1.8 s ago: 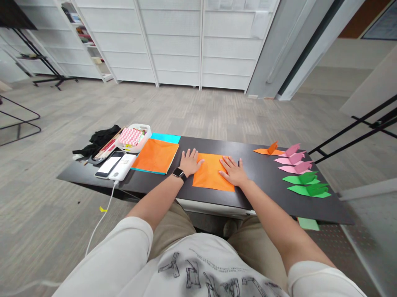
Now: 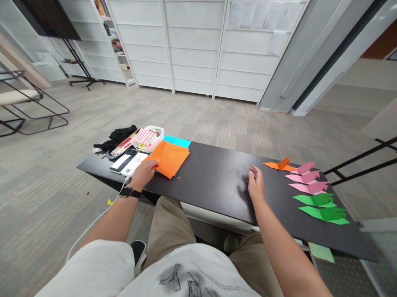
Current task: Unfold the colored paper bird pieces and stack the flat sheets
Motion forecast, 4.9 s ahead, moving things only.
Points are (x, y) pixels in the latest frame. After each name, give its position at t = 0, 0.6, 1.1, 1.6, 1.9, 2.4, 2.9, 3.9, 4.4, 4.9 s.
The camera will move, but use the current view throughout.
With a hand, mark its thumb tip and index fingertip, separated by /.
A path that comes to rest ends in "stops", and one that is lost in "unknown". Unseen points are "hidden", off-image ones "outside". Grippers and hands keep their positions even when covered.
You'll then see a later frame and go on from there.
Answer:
orange paper bird: (282, 165) (282, 165) (282, 165) (279, 165) (259, 166) (225, 187) (225, 192) (224, 176) (227, 177) (226, 182)
left hand: (153, 168)/(160, 166) (171, 170)/(169, 163) (170, 169)/(167, 162) (185, 165)/(185, 157) (204, 168)/(206, 163) (227, 183)/(224, 180) (227, 188)/(224, 184) (223, 177)/(221, 174) (227, 182)/(225, 181) (225, 185)/(225, 183)
right hand: (250, 173)/(252, 167) (249, 173)/(251, 167) (253, 173)/(255, 168) (279, 164)/(281, 162) (265, 166)/(265, 161) (236, 183)/(236, 171) (238, 175)/(236, 176) (225, 183)/(224, 180) (225, 183)/(226, 181) (229, 187)/(228, 178)

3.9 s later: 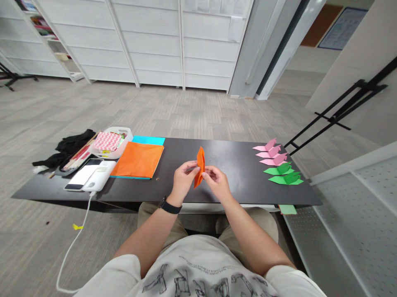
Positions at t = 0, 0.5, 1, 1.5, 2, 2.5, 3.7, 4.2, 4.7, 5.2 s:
orange paper bird: (200, 167) (203, 168) (203, 173) (202, 172) (201, 172) (204, 173) (210, 178) (209, 185) (207, 175) (211, 173)
left hand: (200, 168)/(198, 166) (204, 172)/(202, 172) (202, 175)/(203, 173) (200, 172)/(203, 170) (199, 172)/(203, 170) (198, 172)/(202, 173) (203, 182)/(203, 181) (203, 183)/(205, 183) (204, 178)/(201, 180) (201, 176)/(203, 178)
right hand: (202, 173)/(201, 170) (203, 174)/(203, 172) (206, 177)/(204, 168) (206, 174)/(204, 172) (204, 177)/(201, 175) (206, 176)/(205, 174) (212, 179)/(209, 180) (211, 182)/(208, 183) (210, 176)/(212, 177) (211, 174)/(207, 168)

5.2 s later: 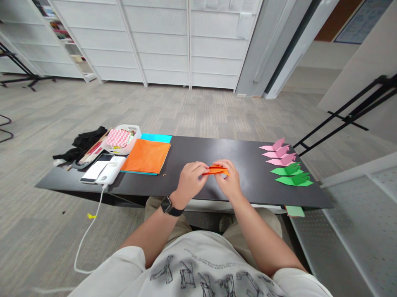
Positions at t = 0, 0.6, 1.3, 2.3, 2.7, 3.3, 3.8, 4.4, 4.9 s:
orange paper bird: (216, 170) (211, 167) (211, 172) (212, 178) (214, 179) (211, 178) (213, 180) (210, 171) (215, 143)
left hand: (207, 173)/(208, 175) (207, 170)/(206, 172) (204, 171)/(204, 166) (198, 166)/(201, 166) (201, 171)/(196, 169) (189, 167)/(185, 160) (202, 175)/(200, 165) (199, 154)/(198, 158) (191, 138)/(196, 137)
right hand: (217, 171)/(213, 166) (218, 169)/(214, 167) (218, 171)/(218, 171) (222, 173)/(219, 175) (225, 173)/(222, 176) (228, 171)/(225, 166) (227, 171)/(222, 167) (228, 176)/(224, 164) (236, 149)/(234, 143)

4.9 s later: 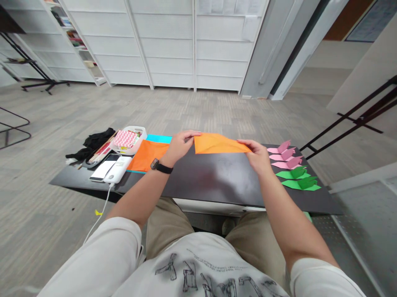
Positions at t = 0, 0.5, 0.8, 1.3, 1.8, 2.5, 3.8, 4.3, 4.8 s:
orange paper bird: (218, 144) (211, 171) (212, 172) (209, 172) (211, 172) (210, 170) (154, 156) stops
left hand: (195, 140)/(200, 139) (204, 167)/(209, 161) (215, 177)/(214, 164) (202, 165)/(199, 155) (212, 190)/(210, 187) (211, 188)/(212, 187) (150, 164)/(148, 159) (161, 164)/(156, 157) (175, 158)/(174, 151)
right hand: (240, 151)/(237, 145) (232, 184)/(222, 181) (226, 176)/(220, 167) (216, 173)/(216, 162) (226, 166)/(224, 156) (238, 161)/(235, 155) (239, 160)/(237, 155) (238, 161)/(237, 156) (263, 158)/(262, 153)

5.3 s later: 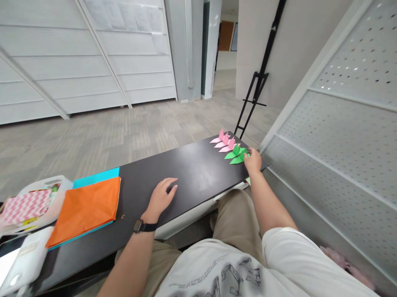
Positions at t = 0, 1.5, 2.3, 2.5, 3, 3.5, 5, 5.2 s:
green paper bird: (240, 158) (171, 195) (168, 187) (169, 182) (170, 185) (169, 182) (169, 186) (177, 188)
left hand: (175, 186)/(178, 180) (168, 189)/(166, 187) (167, 185)/(164, 183) (167, 184)/(165, 181) (171, 187)/(163, 177) (170, 188)/(165, 181) (167, 188)/(166, 188) (171, 194)/(168, 195)
right hand: (245, 153)/(248, 149) (172, 181)/(174, 184) (173, 185)/(171, 181) (171, 187)/(171, 181) (174, 183)/(173, 181) (171, 186)/(172, 181) (170, 189)/(172, 187) (174, 188)/(173, 188)

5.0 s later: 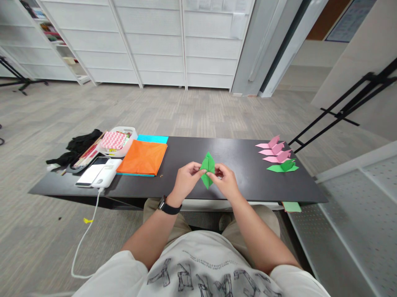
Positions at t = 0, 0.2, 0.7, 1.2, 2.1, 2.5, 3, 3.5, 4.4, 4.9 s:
green paper bird: (208, 170) (214, 175) (215, 181) (215, 179) (210, 178) (213, 171) (213, 170) (207, 172) (209, 175) (211, 177)
left hand: (205, 171)/(204, 170) (209, 178)/(205, 178) (210, 182)/(209, 180) (211, 184)/(210, 179) (204, 176)/(206, 177) (210, 177)/(209, 177) (209, 175)/(210, 177) (204, 170)/(199, 166) (206, 174)/(202, 173) (200, 172)/(198, 168)
right hand: (208, 174)/(209, 172) (212, 174)/(211, 174) (216, 176)/(213, 177) (216, 178)/(213, 178) (214, 182)/(218, 182) (217, 172)/(218, 173) (218, 172)/(215, 170) (215, 173)/(215, 168) (223, 173)/(212, 171) (221, 171)/(219, 173)

